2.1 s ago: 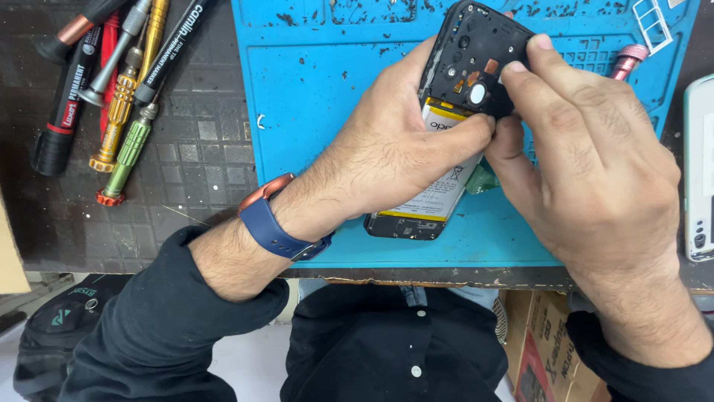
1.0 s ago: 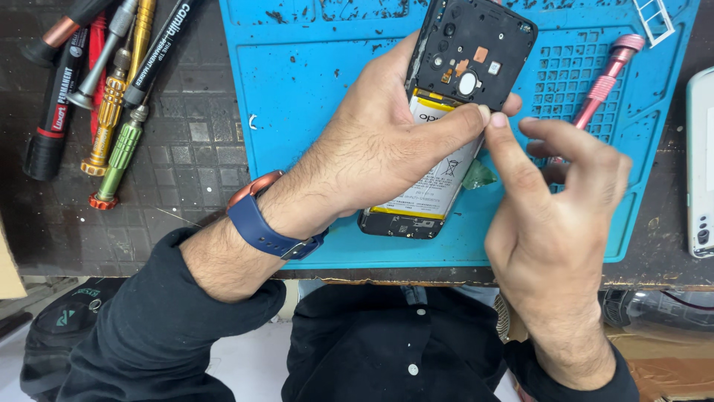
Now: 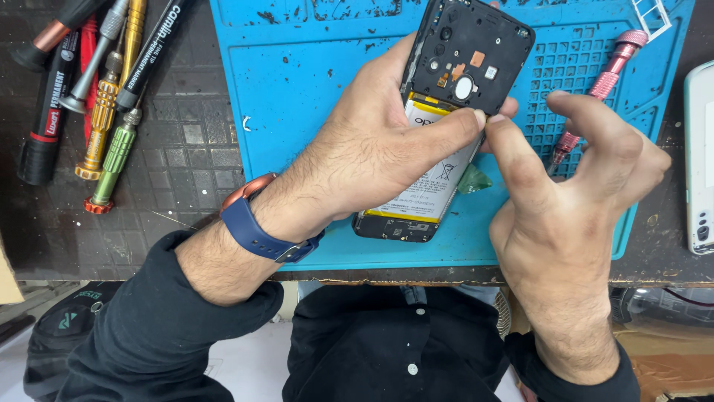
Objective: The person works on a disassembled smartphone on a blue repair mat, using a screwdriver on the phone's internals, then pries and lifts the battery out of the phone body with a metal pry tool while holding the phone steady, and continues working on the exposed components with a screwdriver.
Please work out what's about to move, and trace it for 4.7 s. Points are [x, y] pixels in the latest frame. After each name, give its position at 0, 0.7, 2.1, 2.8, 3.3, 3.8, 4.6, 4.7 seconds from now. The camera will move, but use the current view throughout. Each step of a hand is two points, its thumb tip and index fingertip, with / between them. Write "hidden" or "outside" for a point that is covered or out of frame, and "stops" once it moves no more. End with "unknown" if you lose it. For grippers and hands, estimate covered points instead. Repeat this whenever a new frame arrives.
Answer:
opened black smartphone: [443, 115] [366, 41] hidden hidden hidden hidden hidden hidden
left hand: [476, 120]/[483, 75] [400, 20]/outside unknown
right hand: [548, 185]/[495, 143] [501, 134]/[426, 80] unknown

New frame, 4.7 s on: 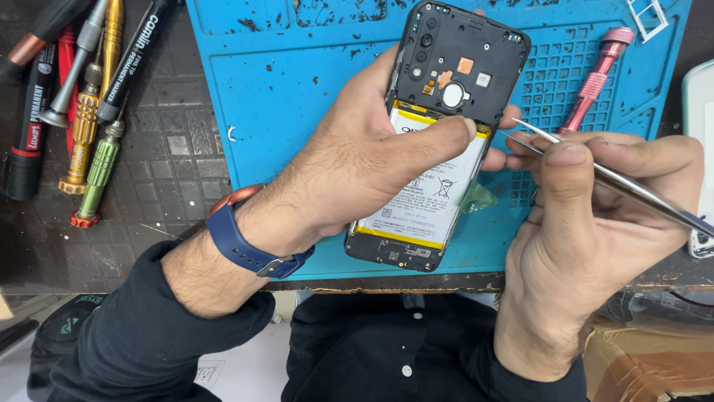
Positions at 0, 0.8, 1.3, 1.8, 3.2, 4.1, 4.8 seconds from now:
opened black smartphone: [435, 137] [447, 116] [450, 106] [446, 108] [447, 117] [455, 113] [457, 104]
metal tweezers: [619, 181] [626, 133] [628, 124] [625, 122] [621, 155] [634, 190] [652, 187]
left hand: [468, 127]/[482, 80] [475, 115]/[489, 65] [486, 105]/[501, 43] [479, 103]/[497, 55] [480, 100]/[491, 38] [495, 104]/[499, 31] [502, 92]/[505, 30]
right hand: [564, 155]/[596, 169] [583, 100]/[597, 125] [584, 95]/[599, 120] [584, 94]/[589, 122] [677, 127]/[618, 157] outside/[638, 176] outside/[637, 170]

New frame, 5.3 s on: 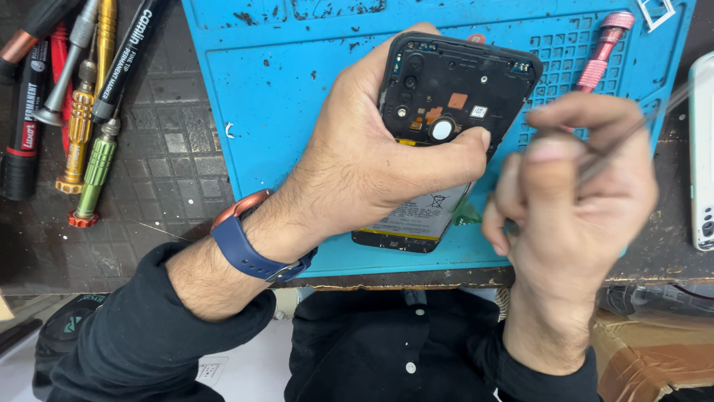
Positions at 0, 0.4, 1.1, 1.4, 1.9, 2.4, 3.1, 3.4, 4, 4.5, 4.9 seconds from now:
opened black smartphone: [441, 151] [435, 147] [431, 142] [433, 140] [432, 137] [432, 141] [434, 142] [434, 141] [440, 144] stops
metal tweezers: [608, 153] [585, 122] [579, 124] [586, 118] [599, 107] [588, 124] [643, 195] [642, 209] [654, 194] [661, 178] [614, 172]
left hand: [481, 146]/[477, 80] [476, 132]/[451, 115] [476, 135]/[459, 80] [480, 134]/[473, 60] [478, 132]/[467, 62] [470, 132]/[460, 81] [469, 121]/[486, 77] [469, 122]/[484, 81] [465, 117]/[484, 79] [480, 95]/[506, 69] [471, 106]/[492, 56]
right hand: [547, 137]/[548, 133] [493, 129]/[499, 127] [501, 136]/[491, 123] [493, 127]/[498, 122] [496, 123]/[502, 112] [551, 141]/[517, 131] [654, 193]/[619, 184] [656, 197]/[627, 188] [654, 194]/[633, 185] [647, 190]/[637, 181] [641, 191]/[639, 181]

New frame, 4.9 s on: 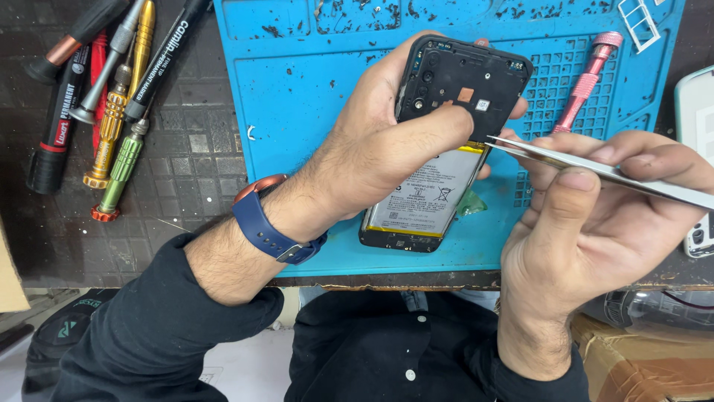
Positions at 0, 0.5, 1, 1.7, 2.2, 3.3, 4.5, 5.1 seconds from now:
opened black smartphone: [441, 145] [441, 153] [432, 165] [433, 166] [431, 181] [425, 185] stops
metal tweezers: [608, 173] [602, 180] [595, 189] [610, 172] [607, 162] [592, 156] [582, 175] [587, 199]
left hand: [470, 108]/[490, 60] [451, 125]/[441, 25] [453, 152]/[443, 49] [472, 170]/[466, 59] [471, 183]/[476, 66] [467, 194]/[454, 79] [460, 190]/[442, 87] [463, 193]/[447, 87]
right hand: [634, 190]/[632, 182] [617, 189]/[623, 181] [604, 186]/[620, 178] [607, 176]/[631, 168] [594, 171]/[621, 159] [575, 168]/[595, 161] [573, 187]/[586, 182] [580, 195]/[588, 191]

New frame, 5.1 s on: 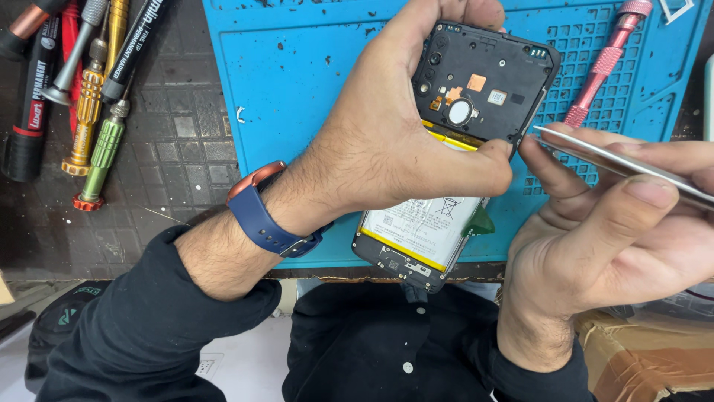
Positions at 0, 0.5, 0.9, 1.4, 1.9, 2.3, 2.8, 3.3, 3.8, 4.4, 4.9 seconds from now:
opened black smartphone: [452, 153] [461, 150] [466, 143] [467, 141] [467, 141] [465, 140] [460, 142] [463, 142] [464, 132] [452, 139] [460, 141]
metal tweezers: [638, 170] [640, 175] [644, 174] [643, 162] [643, 167] [638, 172] [637, 176] [634, 189] [640, 249] [525, 268] [529, 259]
left hand: [501, 159]/[491, 33] [506, 162]/[501, 35] [513, 154]/[509, 26] [515, 151]/[512, 21] [511, 155]/[509, 23] [501, 156]/[507, 24] [504, 161]/[502, 32] [511, 161]/[505, 38] [509, 144]/[506, 10] [505, 148]/[488, 21] [512, 150]/[504, 12]
right hand: [633, 163]/[637, 161] [642, 167]/[642, 166] [654, 169]/[650, 167] [663, 166]/[654, 168] [661, 171]/[646, 172] [657, 177]/[640, 178] [652, 189]/[634, 188] [655, 196]/[632, 194] [668, 220]/[640, 215] [517, 239]/[504, 201] [555, 222]/[491, 197]

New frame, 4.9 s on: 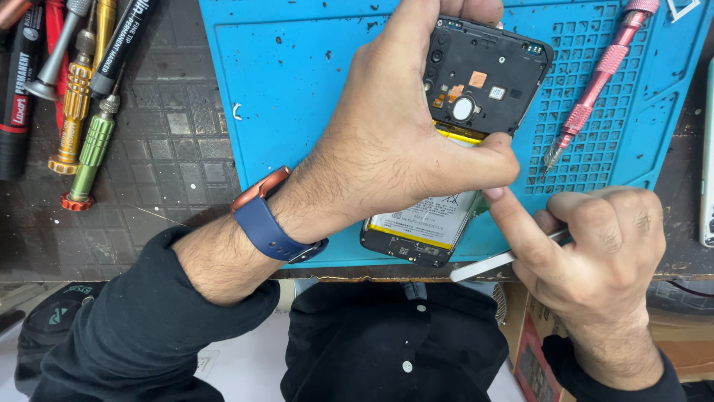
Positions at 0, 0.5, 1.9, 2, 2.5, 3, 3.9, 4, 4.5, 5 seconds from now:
opened black smartphone: [454, 140] [461, 145] [435, 142] [433, 142] [423, 141] [417, 141] [445, 150] [450, 154] [465, 175] [466, 182]
metal tweezers: [530, 249] [561, 212] [605, 167] [603, 165] [590, 182] [581, 182] [665, 202] [674, 206] [663, 188] [646, 221]
left hand: [505, 145]/[488, 15] [514, 151]/[490, 29] [485, 141]/[455, 31] [483, 139]/[453, 30] [471, 140]/[440, 29] [463, 139]/[430, 36] [493, 150]/[472, 41] [496, 155]/[477, 48] [508, 180]/[497, 71] [510, 183]/[494, 78]
right hand: [553, 211]/[489, 191] [578, 171]/[523, 157] [553, 169]/[589, 165] [551, 163]/[586, 161] [535, 168]/[576, 170] [526, 163]/[568, 170] [613, 180]/[653, 183] [619, 185]/[660, 187] [610, 201]/[649, 197] [595, 222]/[641, 215]

